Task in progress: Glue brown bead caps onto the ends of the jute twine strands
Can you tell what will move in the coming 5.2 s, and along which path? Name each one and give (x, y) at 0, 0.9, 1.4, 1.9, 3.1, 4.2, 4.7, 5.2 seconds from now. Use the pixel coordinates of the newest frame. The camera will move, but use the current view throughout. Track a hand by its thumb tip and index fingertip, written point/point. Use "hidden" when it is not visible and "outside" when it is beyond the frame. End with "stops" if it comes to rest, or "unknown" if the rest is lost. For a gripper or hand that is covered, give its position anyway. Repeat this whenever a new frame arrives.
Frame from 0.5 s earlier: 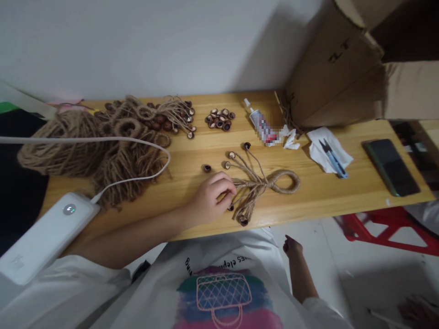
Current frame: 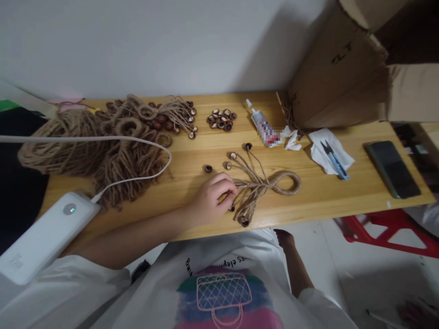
looped jute twine tassel with bead caps: (260, 186) (260, 186) (260, 186) (260, 186) (273, 183) stops
left hand: (233, 191)/(237, 196) (233, 191)/(236, 195) (233, 191)/(237, 195) (232, 191)/(237, 196) (256, 189)/(255, 186) (256, 186)/(257, 184) (256, 185)/(255, 185) (253, 187)/(250, 185)

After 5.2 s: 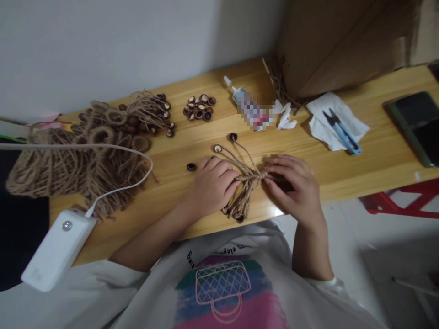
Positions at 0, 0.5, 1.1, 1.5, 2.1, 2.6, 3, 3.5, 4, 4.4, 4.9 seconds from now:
looped jute twine tassel with bead caps: (255, 176) (254, 176) (253, 175) (255, 175) (256, 176) (255, 177) (254, 180) (252, 181) (251, 182) stops
left hand: (240, 180)/(237, 178) (239, 180)/(238, 180) (238, 178)/(238, 179) (240, 178)/(238, 177) (241, 177)/(239, 177) (244, 179)/(237, 182) (244, 181)/(240, 187) (240, 182)/(238, 187) (239, 187)/(239, 180) (239, 182)/(233, 198) (235, 185)/(239, 195)
right hand: (265, 179)/(264, 171) (266, 179)/(263, 171) (265, 179)/(262, 170) (268, 178)/(265, 170) (269, 179)/(266, 170) (267, 180)/(263, 171) (259, 182)/(257, 176) (258, 184)/(255, 177) (254, 187)/(252, 179) (252, 187)/(250, 182) (254, 187)/(251, 183)

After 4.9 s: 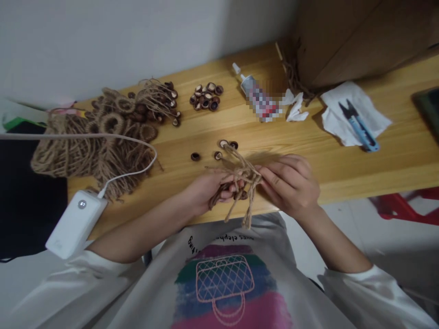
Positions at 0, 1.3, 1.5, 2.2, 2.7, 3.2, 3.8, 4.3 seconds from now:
looped jute twine tassel with bead caps: (251, 175) (242, 173) (243, 173) (250, 171) (247, 171) stops
left hand: (238, 176)/(240, 185) (220, 182)/(226, 178) (227, 177)/(232, 171) (236, 177)/(236, 173) (235, 177)/(232, 181) (232, 176)/(228, 183) (229, 192)/(246, 181) (231, 206)/(235, 194)
right hand: (257, 178)/(253, 174) (249, 178)/(242, 166) (253, 177)/(246, 166) (257, 176)/(252, 169) (255, 172)/(251, 167) (256, 172)/(252, 166) (256, 175)/(251, 164) (254, 174)/(250, 162)

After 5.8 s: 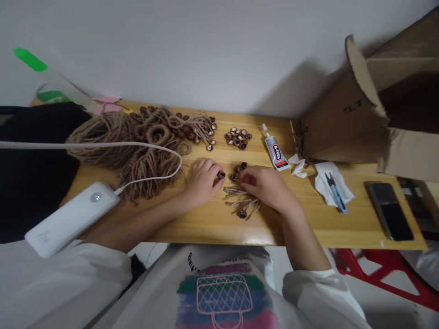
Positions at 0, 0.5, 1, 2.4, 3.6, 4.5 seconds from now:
right hand: (246, 184)/(242, 182) (245, 184)/(245, 189) (239, 182)/(238, 184) (257, 168)/(258, 170) (258, 171)/(261, 176) (255, 171)/(257, 171)

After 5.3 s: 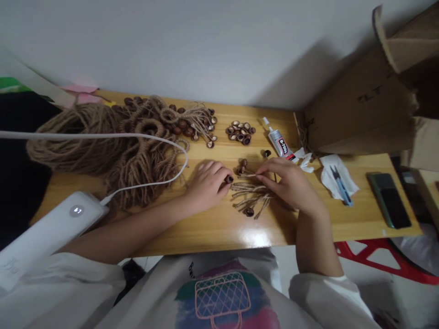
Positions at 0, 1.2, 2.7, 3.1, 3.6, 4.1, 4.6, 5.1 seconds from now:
looped jute twine tassel with bead caps: (263, 191) (256, 198) (257, 195) (257, 197) (257, 198) stops
right hand: (256, 176)/(255, 178) (241, 185)/(239, 187) (244, 181)/(242, 183) (244, 182)/(242, 183) (244, 183)/(241, 183) (241, 183)/(237, 183) stops

